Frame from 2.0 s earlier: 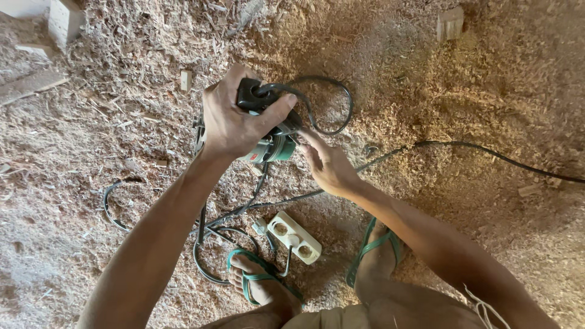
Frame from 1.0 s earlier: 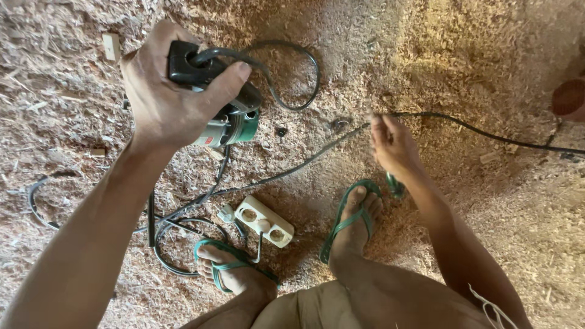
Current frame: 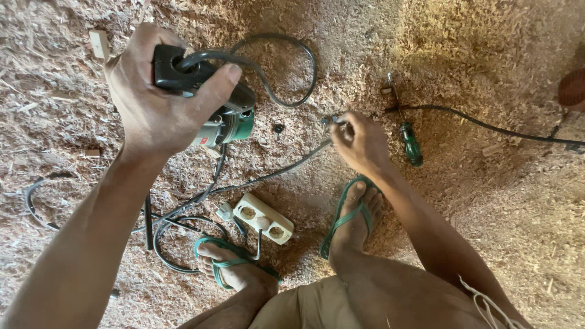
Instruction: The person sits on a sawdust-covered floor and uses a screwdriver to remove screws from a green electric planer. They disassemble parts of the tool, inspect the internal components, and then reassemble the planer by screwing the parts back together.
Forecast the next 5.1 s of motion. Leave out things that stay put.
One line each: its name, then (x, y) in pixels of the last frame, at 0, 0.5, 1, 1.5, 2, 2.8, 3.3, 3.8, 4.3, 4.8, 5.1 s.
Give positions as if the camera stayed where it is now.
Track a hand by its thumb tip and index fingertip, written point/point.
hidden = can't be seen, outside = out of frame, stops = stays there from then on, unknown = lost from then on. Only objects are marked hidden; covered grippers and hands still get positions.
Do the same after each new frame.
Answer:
green electric planer with black handle: (206, 108) (206, 109) (207, 112) (207, 104) (205, 97) (202, 84) (193, 78) (192, 77) (195, 80) (197, 80) (200, 81)
small carbon brush with spring: (338, 121) (338, 118) (343, 117) (364, 109) (360, 119) (359, 125) (360, 131) (349, 127) (336, 122) (334, 129) (332, 128)
left hand: (220, 66)/(179, 63) (215, 82)/(182, 73) (228, 91)/(192, 80) (226, 79)/(189, 70) (218, 69)/(177, 32) (202, 51)/outside (198, 22)/outside (200, 24)/outside (204, 26)/outside (208, 27)/outside (209, 37)/outside
right hand: (334, 127)/(340, 124) (344, 121)/(344, 110) (343, 123)/(349, 114) (361, 115)/(367, 110) (359, 126)/(364, 121) (362, 134)/(357, 127) (366, 133)/(359, 123) (346, 130)/(348, 129) (331, 125)/(340, 121) (329, 132)/(339, 127) (331, 136)/(333, 142)

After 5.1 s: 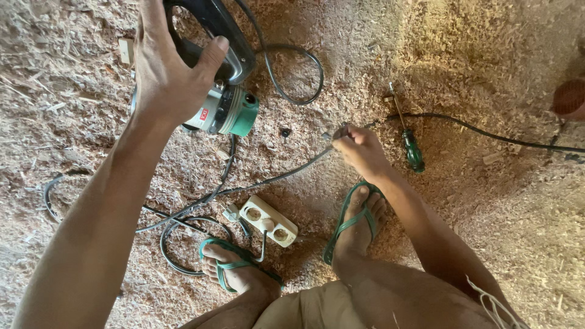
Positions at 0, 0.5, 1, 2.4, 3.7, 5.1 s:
green electric planer with black handle: (212, 89) (216, 89) (212, 88) (199, 77) stops
small carbon brush with spring: (336, 135) (346, 142) (366, 125) (362, 132) (336, 139) (326, 153)
left hand: (223, 47)/outside (227, 51)/outside (223, 50)/outside (300, 153)/(296, 153) (311, 135)/(316, 144) (313, 142)/(319, 144)
right hand: (335, 143)/(337, 149) (355, 147)/(352, 155) (373, 123)/(373, 127) (359, 130)/(358, 131) (347, 137)/(361, 155) (340, 155)/(341, 117)

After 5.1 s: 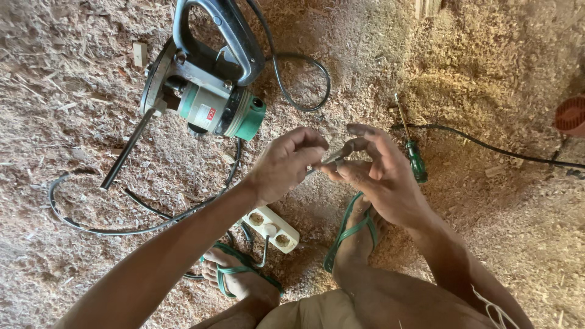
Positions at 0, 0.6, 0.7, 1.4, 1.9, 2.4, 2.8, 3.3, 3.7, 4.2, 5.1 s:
small carbon brush with spring: (331, 163) (333, 171) (329, 171) (322, 200) (316, 223) (325, 212) (326, 206) (329, 198) (326, 193) (326, 191) (322, 187)
left hand: (318, 151)/(324, 152) (327, 172)/(318, 179) (321, 169)/(315, 177) (308, 218)/(302, 235) (297, 206)/(304, 232) (277, 174)/(301, 170) (286, 203)/(307, 161) (295, 198)/(296, 155) (297, 197)/(297, 155) (294, 196)/(294, 156) (295, 202)/(293, 154)
right hand: (345, 165)/(347, 126) (331, 178)/(334, 155) (330, 181)/(331, 173) (315, 229)/(311, 225) (316, 231)/(324, 234) (333, 217)/(335, 219) (336, 214)/(336, 215) (334, 204)/(335, 210) (329, 202)/(329, 203) (330, 200)/(330, 201) (328, 197)/(322, 190)

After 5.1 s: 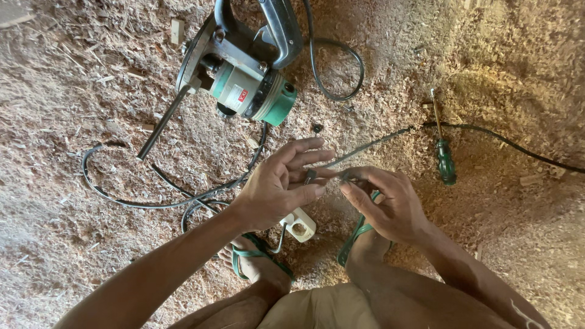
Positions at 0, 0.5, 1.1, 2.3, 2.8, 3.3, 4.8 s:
green electric planer with black handle: (242, 67) (242, 67) (242, 67) (242, 67) (242, 67) (242, 67) (248, 86)
small carbon brush with spring: (345, 177) (343, 176) (342, 176) (329, 165) (330, 166) (361, 170) (349, 130)
small carbon brush with spring: (310, 175) (310, 174) (308, 173) (319, 164) (322, 166) (317, 151) (334, 131)
left hand: (318, 189)/(321, 141) (316, 190)/(322, 142) (321, 176)/(323, 150) (316, 173)/(328, 163) (317, 179)/(324, 164) (311, 169)/(311, 147) (303, 19)/outside
right hand: (350, 189)/(345, 181) (349, 188)/(344, 181) (348, 186)/(345, 181) (329, 173)/(332, 170) (334, 175)/(332, 174) (365, 172)/(360, 155) (356, 135)/(353, 144)

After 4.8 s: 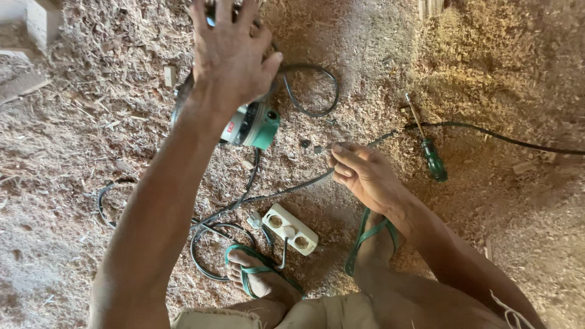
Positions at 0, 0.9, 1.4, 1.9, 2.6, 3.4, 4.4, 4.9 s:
green electric planer with black handle: (236, 114) (216, 149) (195, 155) (181, 159) (187, 175) (191, 179) (186, 161) (185, 158)
small carbon brush with spring: (332, 147) (285, 160) (267, 163) (265, 153) hidden hidden hidden hidden
left hand: (281, 56)/(265, 33) (203, 161)/(193, 180) (190, 168)/(192, 188) (191, 162)/(189, 182) (190, 142)/(187, 159) (187, 136)/(185, 151) (158, 127)/(162, 138) (149, 119)/(156, 130)
right hand: (338, 151)/(337, 159) (293, 166)/(292, 160) (278, 168)/(274, 159) (277, 155)/(268, 148) (263, 153)/(258, 148) (265, 147)/(268, 142) unknown

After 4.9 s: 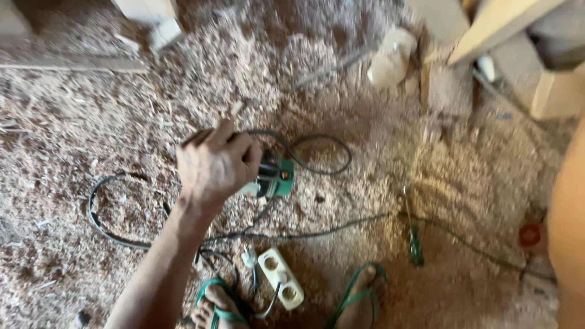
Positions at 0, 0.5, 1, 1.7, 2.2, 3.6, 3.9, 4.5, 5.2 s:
green electric planer with black handle: (261, 174) (273, 170) (275, 169) (273, 170) (271, 173) (273, 180) stops
small round black cap: (320, 198) (320, 198) (322, 194) (296, 177) hidden hidden hidden hidden hidden
left hand: (247, 136)/(241, 147) (253, 139)/(245, 152) (256, 144)/(252, 159) (259, 145)/(255, 157) (259, 140)/(255, 151) stops
right hand: (345, 7)/(339, 21) (339, 198)/(339, 204) (323, 199)/(323, 200) (302, 186)/(303, 179) (295, 181)/(292, 177) (299, 170)/(299, 177) (303, 177)/(298, 179) (304, 170)/(296, 172) (301, 169)/(297, 173)

